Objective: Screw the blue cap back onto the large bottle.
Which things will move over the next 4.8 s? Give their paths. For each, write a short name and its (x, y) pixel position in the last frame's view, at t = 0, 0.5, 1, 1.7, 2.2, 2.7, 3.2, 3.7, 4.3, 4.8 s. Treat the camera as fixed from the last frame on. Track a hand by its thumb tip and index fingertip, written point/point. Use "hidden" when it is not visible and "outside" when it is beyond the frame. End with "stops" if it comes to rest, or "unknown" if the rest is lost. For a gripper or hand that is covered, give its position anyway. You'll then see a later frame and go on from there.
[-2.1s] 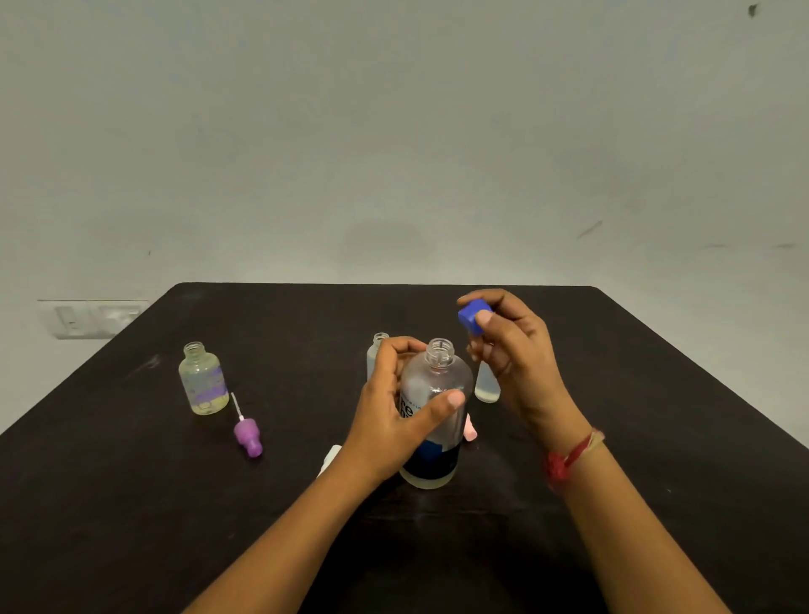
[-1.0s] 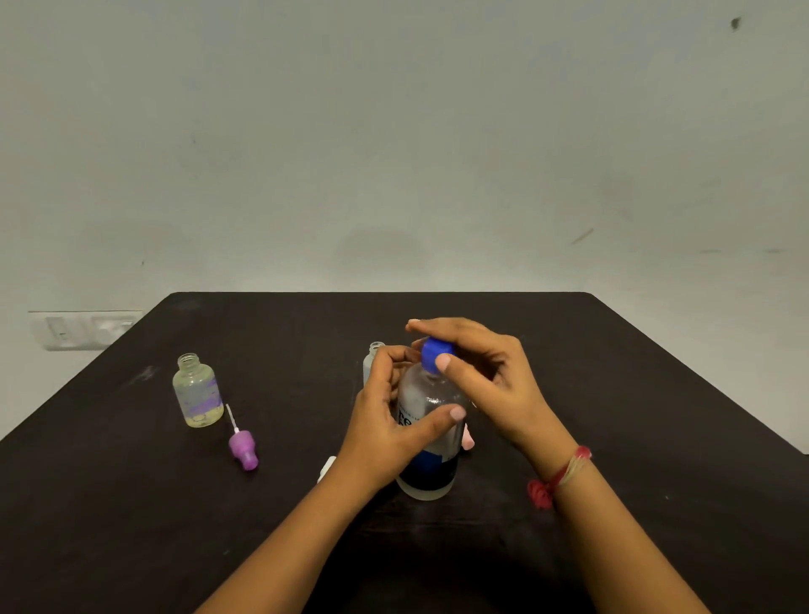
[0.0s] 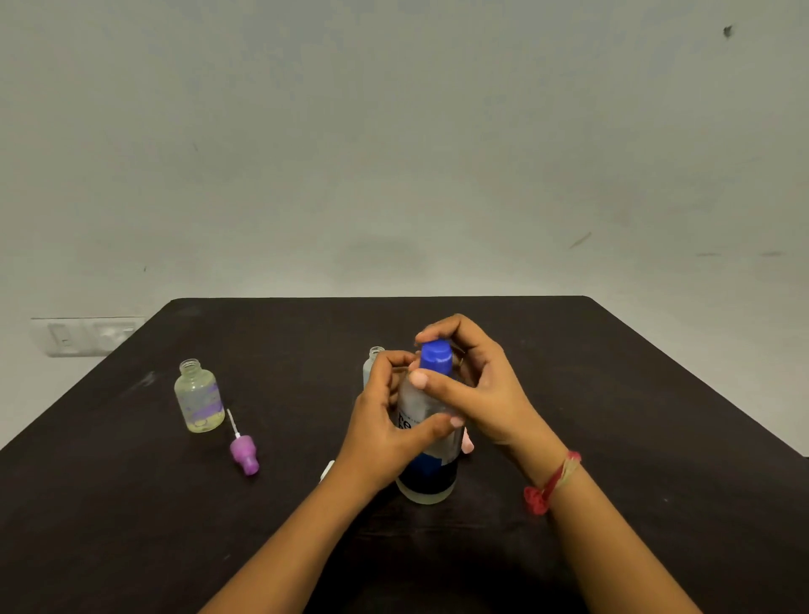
right hand: (411, 375)/(414, 334) (444, 372)/(425, 338) (469, 347)/(438, 300) (451, 358)/(423, 316) (451, 363)/(431, 302) (435, 384)/(425, 317) (441, 384)/(447, 347) (427, 382)/(436, 345) (435, 376)/(442, 355) (433, 377)/(441, 351)

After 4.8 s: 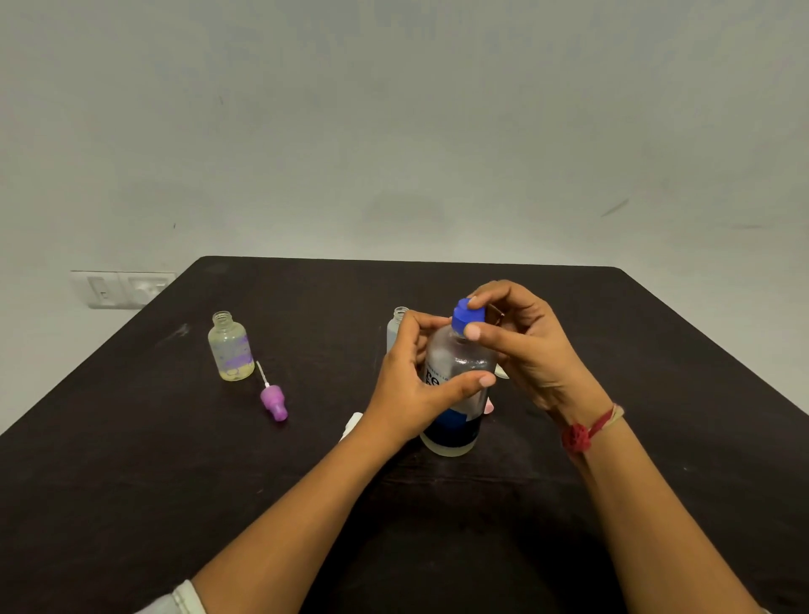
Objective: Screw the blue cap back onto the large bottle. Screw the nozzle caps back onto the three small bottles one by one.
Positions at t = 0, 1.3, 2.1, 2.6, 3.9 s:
blue screw cap: (468, 314) (470, 316) (650, 288) (627, 276) (628, 274)
large clear bottle with blue label: (456, 386) (456, 390) (610, 359) (601, 338) (613, 330)
pink spray nozzle cap: (489, 405) (489, 405) (489, 405) (489, 405) (549, 325)
left hand: (488, 373)/(450, 325) (488, 391)/(444, 322) (516, 404)/(463, 316) (508, 408)/(465, 328) (478, 366)/(461, 334)
right hand: (460, 335)/(471, 309) (446, 379)/(468, 313) (592, 337)/(647, 297) (578, 321)/(650, 278) (527, 318)/(542, 318)

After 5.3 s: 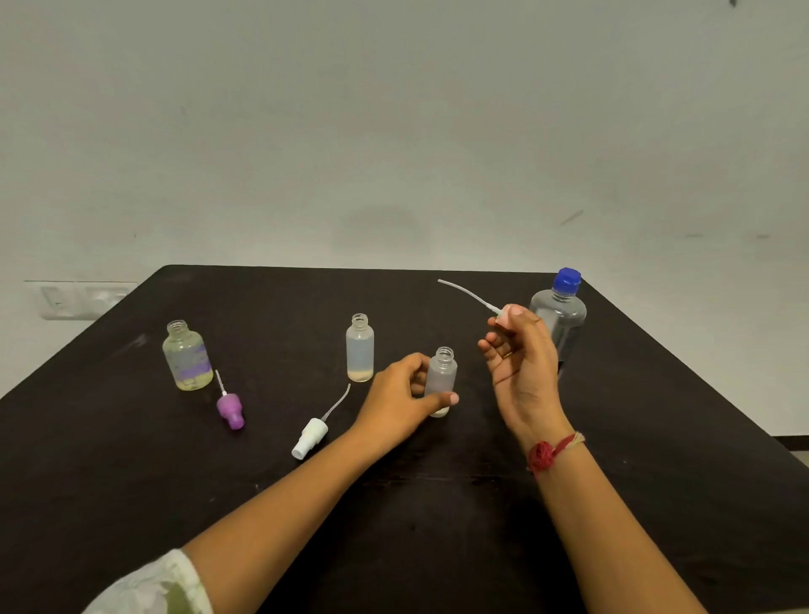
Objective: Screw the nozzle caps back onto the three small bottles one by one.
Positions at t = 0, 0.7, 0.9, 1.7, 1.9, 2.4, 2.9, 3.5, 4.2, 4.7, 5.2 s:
pink spray nozzle cap: (508, 317) (507, 313) (492, 314) (427, 335) (417, 347) (424, 341) (422, 344) (427, 343) (427, 344) (438, 343) (433, 337)
small clear bottle: (440, 381) (429, 391) stops
left hand: (459, 397)/(444, 373) (447, 407)/(435, 383) stops
right hand: (508, 309)/(504, 305) (509, 302)/(499, 308) (495, 305)/(489, 317) (429, 343)/(438, 343) (417, 361)/(429, 354) (413, 361)/(439, 363) (403, 376)/(428, 346) (421, 375)/(419, 345) (433, 376)/(422, 338) (417, 382)/(424, 340) (425, 375)/(421, 336)

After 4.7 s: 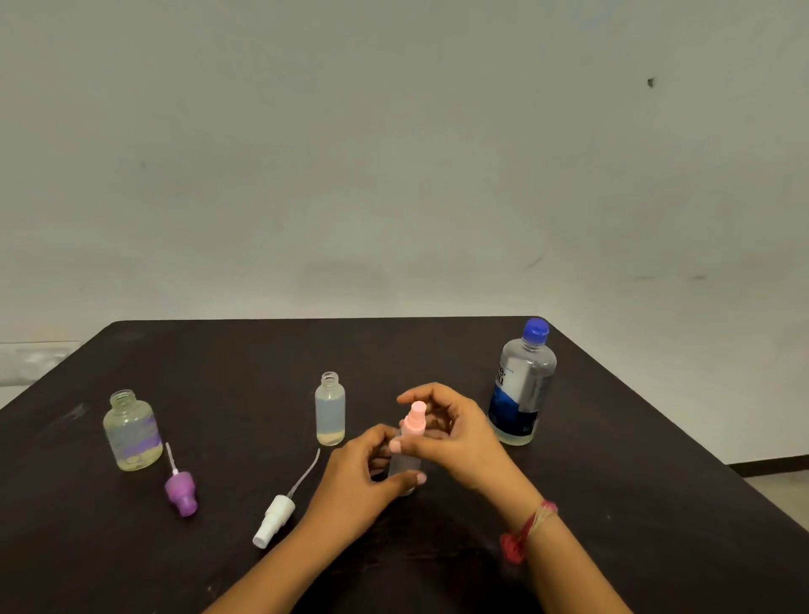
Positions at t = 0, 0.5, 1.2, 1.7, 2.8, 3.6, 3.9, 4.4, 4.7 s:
left hand: (422, 472)/(414, 443) (423, 472)/(412, 438) (425, 473)/(414, 441) (425, 473)/(415, 441) (423, 471)/(415, 437) (421, 467)/(414, 437) (420, 464)/(415, 432) (411, 459)/(409, 427) (416, 459)/(410, 426)
right hand: (392, 447)/(397, 400) (400, 439)/(394, 397) (397, 441)/(398, 402) (398, 440)/(400, 397) (398, 438)/(396, 406) (401, 433)/(392, 407) (395, 430)/(393, 400) (392, 426)/(390, 400) (401, 422)/(389, 398)

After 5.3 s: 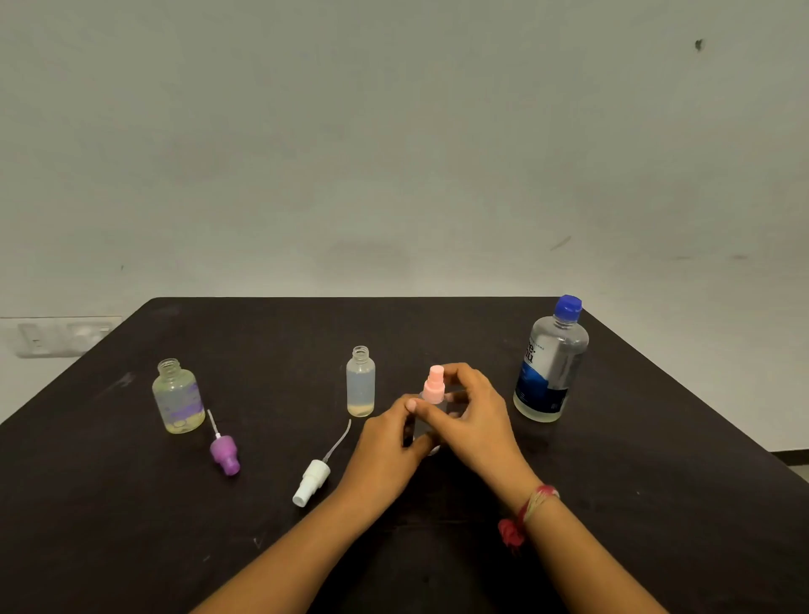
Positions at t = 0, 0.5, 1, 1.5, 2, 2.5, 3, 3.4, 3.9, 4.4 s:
pink spray nozzle cap: (434, 384) (461, 367) (476, 352) stops
small clear bottle: (427, 423) (455, 404) (469, 390) (449, 397) stops
white spray nozzle cap: (312, 481) (312, 481) (312, 481) (312, 481) (320, 474) (466, 341) (470, 335) (472, 335) (413, 364) (409, 377)
small clear bottle: (360, 382) (360, 382) (360, 382) (360, 382) (360, 382) (359, 380) (377, 391) (393, 405) (405, 418) (404, 422)
left hand: (432, 435)/(436, 402) (384, 404)/(380, 367) (366, 375)/(349, 352) (311, 356)/(307, 343) (294, 368)/(296, 354) (385, 394)/(356, 355) (391, 395)/(376, 379) (409, 414)/(394, 394) (422, 430)/(408, 402) (415, 430)/(399, 413)
right hand: (410, 402)/(426, 379) (441, 387)/(466, 363) (462, 375)/(481, 346) (381, 446)/(363, 423) (331, 472)/(304, 463) (445, 347)/(453, 326) (457, 336)/(463, 321) (458, 337)/(462, 325) (391, 379)/(412, 369) (378, 400)/(405, 365)

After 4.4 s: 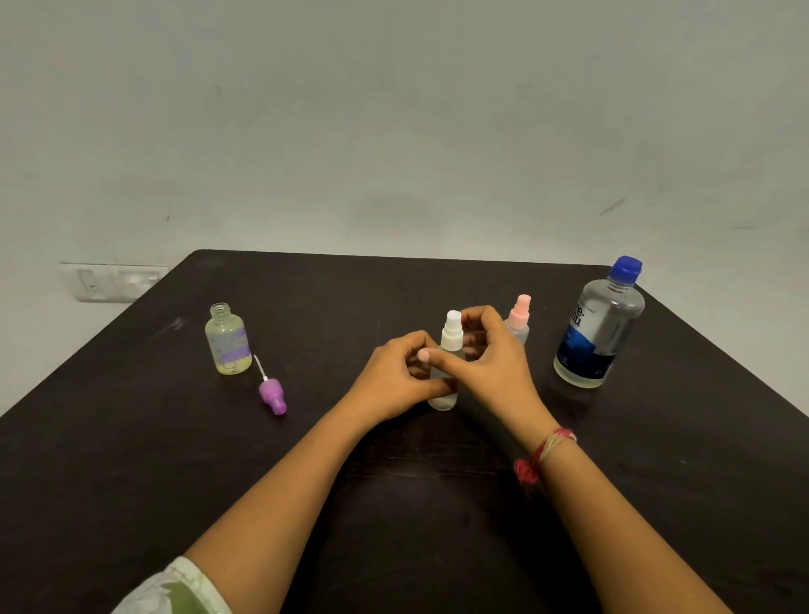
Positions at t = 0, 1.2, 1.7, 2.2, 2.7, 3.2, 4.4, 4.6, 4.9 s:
right hand: (421, 351)/(448, 319) (447, 339)/(440, 313) (441, 343)/(441, 318) (442, 345)/(441, 307) (445, 345)/(442, 303) (445, 341)/(442, 309) (445, 347)/(444, 316) (443, 350)/(445, 311) (448, 347)/(447, 317)

